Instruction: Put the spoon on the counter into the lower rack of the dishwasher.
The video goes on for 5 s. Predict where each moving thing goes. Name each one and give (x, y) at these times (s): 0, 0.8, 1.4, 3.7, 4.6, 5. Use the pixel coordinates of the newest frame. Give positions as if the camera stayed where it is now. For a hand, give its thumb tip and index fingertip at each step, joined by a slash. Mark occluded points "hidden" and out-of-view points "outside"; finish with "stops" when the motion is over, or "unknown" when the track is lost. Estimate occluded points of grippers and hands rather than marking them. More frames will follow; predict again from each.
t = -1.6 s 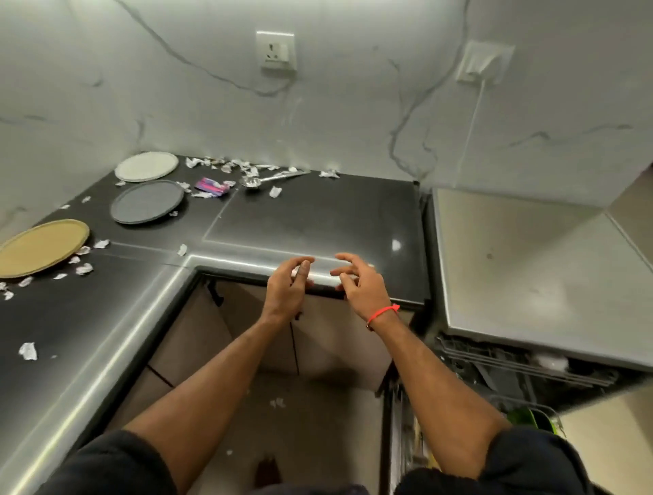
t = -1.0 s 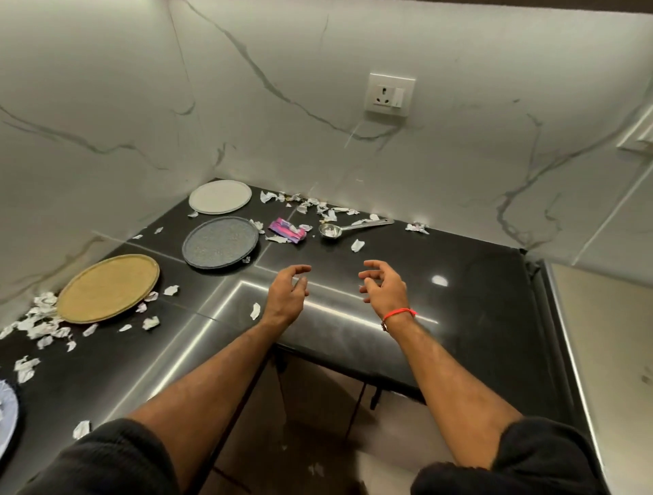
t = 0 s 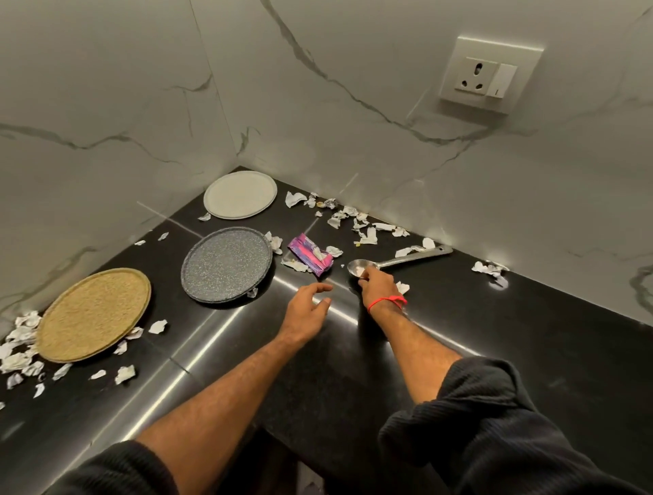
steel ladle spoon: (396, 261) (376, 317) outside hidden hidden outside
left hand: (328, 298)/(332, 286) (326, 343)/(332, 322) outside outside outside outside
right hand: (363, 280)/(364, 277) (434, 339)/(415, 350) outside unknown

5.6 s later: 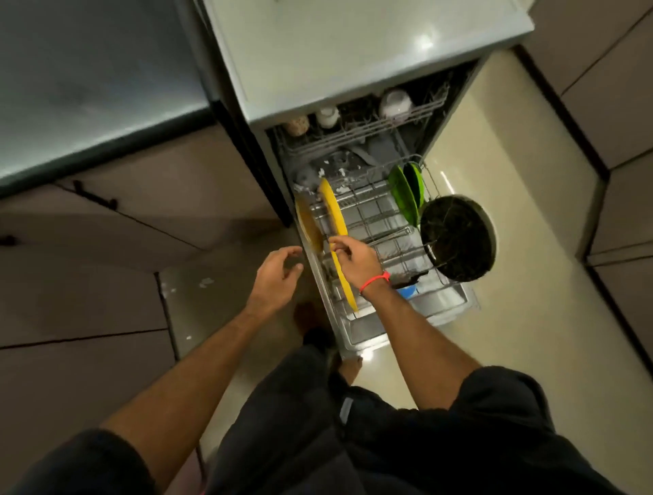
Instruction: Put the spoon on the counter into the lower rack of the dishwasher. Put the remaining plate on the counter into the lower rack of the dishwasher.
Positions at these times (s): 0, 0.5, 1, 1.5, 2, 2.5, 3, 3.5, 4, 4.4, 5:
gray speckled plate: hidden outside outside outside outside outside outside (155, 173) (298, 195) (301, 204) (304, 206)
left hand: (294, 265)/(294, 249) (90, 244)/(77, 223) outside outside outside outside outside (118, 152)/(129, 141) (305, 200)/(296, 189) (310, 210)/(301, 204) (310, 216)/(304, 204)
right hand: (337, 251)/(326, 242) (139, 212)/(117, 206) outside outside outside outside outside (192, 234)/(186, 196) (302, 230)/(304, 208) (306, 230)/(308, 215) (310, 233)/(311, 220)

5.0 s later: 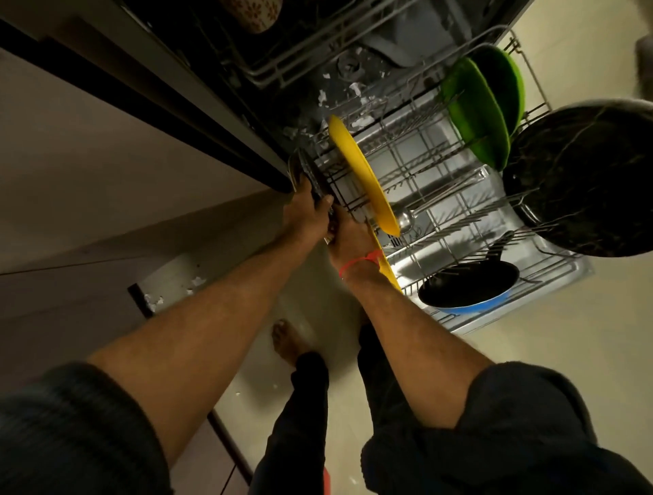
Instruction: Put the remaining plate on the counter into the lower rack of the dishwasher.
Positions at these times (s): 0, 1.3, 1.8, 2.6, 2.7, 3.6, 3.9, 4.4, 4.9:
gray speckled plate: (312, 184) hidden hidden hidden hidden hidden hidden hidden (351, 212)
tan speckled plate: outside outside outside outside outside hidden hidden hidden (433, 127)

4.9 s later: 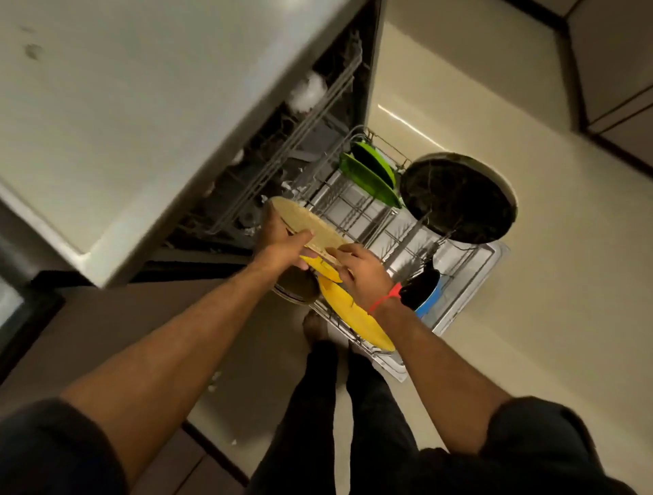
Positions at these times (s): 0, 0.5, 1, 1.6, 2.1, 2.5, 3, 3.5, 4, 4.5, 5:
left hand: (312, 234)/(287, 209) (314, 229)/(305, 224) (291, 243)/(287, 219) outside outside outside outside outside outside outside outside
right hand: (339, 264)/(328, 251) (334, 257)/(328, 243) (359, 261)/(343, 248) outside outside outside outside outside outside unknown

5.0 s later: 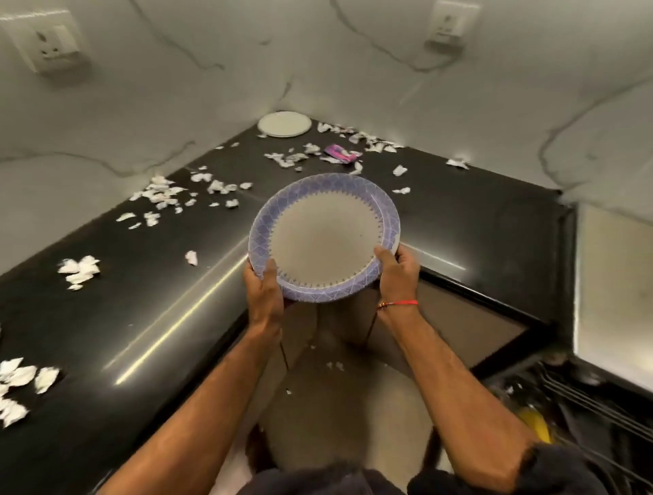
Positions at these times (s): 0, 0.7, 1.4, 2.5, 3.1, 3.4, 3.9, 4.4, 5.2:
white plate with blue rim: (324, 237) (508, 375) outside outside outside outside outside stops
left hand: (273, 259)/(262, 254) (444, 370)/(436, 355) outside outside outside outside outside outside/(564, 489) (261, 306)/(255, 287)
right hand: (377, 250)/(373, 243) (581, 427)/(588, 419) outside outside outside outside outside outside/(585, 490) (296, 284)/(290, 270)

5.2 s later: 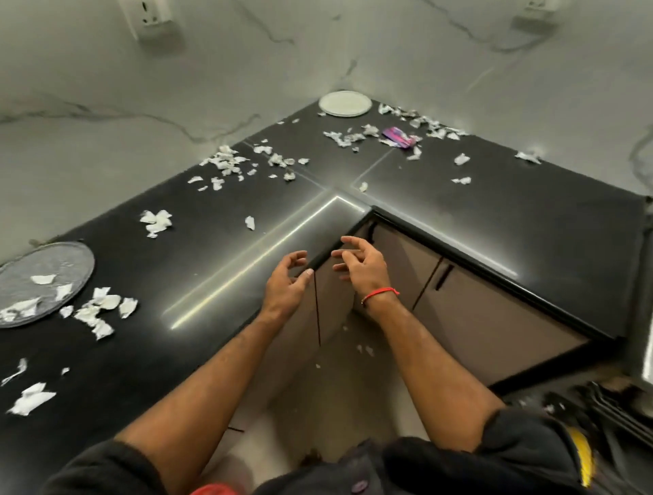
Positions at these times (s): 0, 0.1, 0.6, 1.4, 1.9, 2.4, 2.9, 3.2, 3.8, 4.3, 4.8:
gray speckled plate: (39, 283) (39, 283) (39, 283) (39, 283) (20, 279) (9, 227) (107, 207) (208, 231) (493, 387) outside outside
left hand: (310, 271)/(306, 254) (293, 265)/(288, 249) (172, 300)/(158, 286) (36, 332)/(14, 330) (55, 334)/(24, 326) (54, 334)/(21, 326) (59, 306)/(44, 294) (151, 247)/(167, 246) (461, 358)/(453, 324) outside/(634, 461) outside
right hand: (345, 255)/(341, 241) (330, 246)/(325, 233) (211, 262)/(203, 255) (79, 277)/(87, 277) (44, 273)/(49, 272) (46, 229)/(46, 226) (150, 219)/(155, 216) (251, 247)/(253, 245) (554, 485)/(555, 429) outside outside

